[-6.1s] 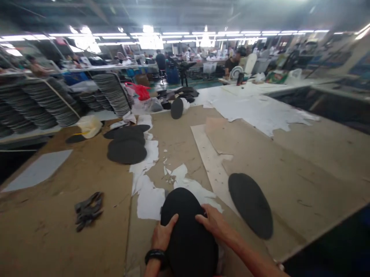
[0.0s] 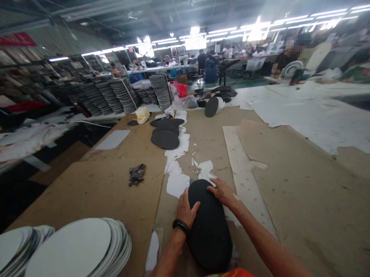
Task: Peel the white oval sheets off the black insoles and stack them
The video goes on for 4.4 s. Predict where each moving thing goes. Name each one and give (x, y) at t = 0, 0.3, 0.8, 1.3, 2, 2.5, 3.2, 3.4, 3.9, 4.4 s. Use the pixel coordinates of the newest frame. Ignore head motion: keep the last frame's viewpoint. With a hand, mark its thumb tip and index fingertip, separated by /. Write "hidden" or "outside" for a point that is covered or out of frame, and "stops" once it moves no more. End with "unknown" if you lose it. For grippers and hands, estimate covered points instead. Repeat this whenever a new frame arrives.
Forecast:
thick stack of black-and-white oval insoles: (209, 235) (209, 227) (197, 193) stops
small bundle of black oval insoles: (208, 222) (207, 217) (204, 210) (204, 207) (203, 207) (203, 211) (206, 217) (203, 217) (204, 216) (203, 213)
left hand: (197, 202)/(188, 189) (195, 201)/(187, 189) (196, 197)/(191, 185) (198, 202)/(201, 203) (196, 198)/(200, 202) (197, 200)/(200, 202) (200, 202)/(201, 204) (199, 202)/(201, 205) (195, 201)/(198, 203) (197, 197)/(198, 201)
right hand: (210, 188)/(209, 181) (207, 187)/(206, 180) (209, 188)/(207, 191) (202, 182)/(200, 178) (205, 184)/(205, 186) (205, 184)/(205, 187) (205, 189)/(207, 189) (204, 186)/(205, 188) (206, 187)/(206, 190) (203, 181)/(201, 180)

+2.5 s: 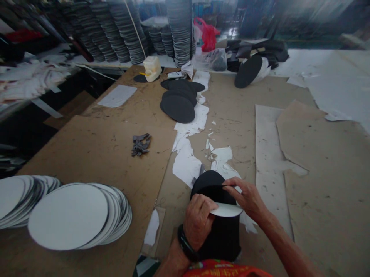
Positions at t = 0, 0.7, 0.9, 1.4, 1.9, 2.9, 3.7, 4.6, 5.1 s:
small bundle of black oval insoles: (221, 226) (224, 236) (220, 237) (221, 235) (222, 231) (222, 228) (218, 227) stops
left hand: (214, 208)/(217, 210) (219, 214)/(217, 213) (217, 215)/(218, 215) (211, 210)/(213, 211) (215, 206)/(214, 209) (212, 208)/(212, 201) (211, 209)/(212, 210) (209, 210)/(212, 209) (207, 213)/(205, 207)
right hand: (226, 187)/(225, 188) (225, 193)/(225, 189) (226, 189)/(224, 189) (229, 194)/(226, 194) (221, 177)/(218, 174) (221, 178)/(218, 182) (215, 179)/(218, 181) (213, 176)/(213, 174) (218, 177)/(215, 175)

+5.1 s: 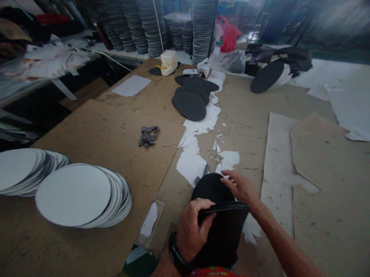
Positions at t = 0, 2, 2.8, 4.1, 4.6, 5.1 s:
small bundle of black oval insoles: (223, 232) hidden outside hidden hidden outside
right hand: (224, 180)/(221, 177) (239, 203)/(239, 210) (214, 193)/(213, 183) unknown

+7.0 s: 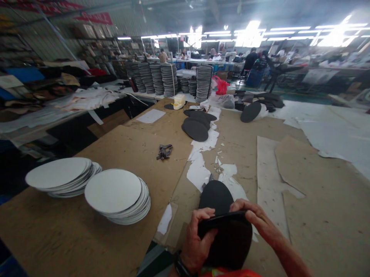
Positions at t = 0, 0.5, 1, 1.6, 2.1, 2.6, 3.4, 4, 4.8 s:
thick stack of black-and-white oval insoles: (216, 199) (216, 199) (216, 199) (216, 199) (216, 199) (216, 199) (216, 199) (226, 224) (232, 225)
small bundle of black oval insoles: (227, 239) (225, 218) (263, 219) hidden hidden (219, 224) (174, 210) (173, 207) (173, 207)
left hand: (214, 230)/(211, 221) (214, 217)/(209, 200) (220, 215)/(221, 215) (245, 244)/(226, 203) unknown
right hand: (245, 214)/(236, 218) (233, 223)/(235, 213) (266, 210)/(267, 203) unknown

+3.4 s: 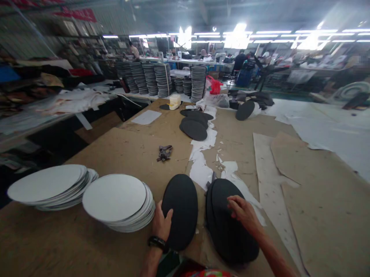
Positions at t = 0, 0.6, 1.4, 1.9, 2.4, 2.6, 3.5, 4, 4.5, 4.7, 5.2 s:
thick stack of black-and-white oval insoles: (230, 221) (238, 217) (241, 219) (229, 188) stops
small bundle of black oval insoles: hidden hidden hidden (255, 228) (260, 232) (254, 230) (236, 224) (234, 219) (232, 217) (230, 216) (240, 214)
left hand: (168, 209)/(163, 201) (219, 198)/(209, 190) (221, 199)/(216, 186) (239, 195)/(235, 191) (242, 212)/(239, 210) (235, 210)/(231, 210) (219, 203)/(215, 200) (220, 203)/(216, 204) (220, 199)/(216, 202) (219, 198)/(215, 202) (227, 208)/(226, 211)
right hand: (229, 202)/(226, 202) (237, 198)/(237, 197) (248, 196)/(244, 196) unknown

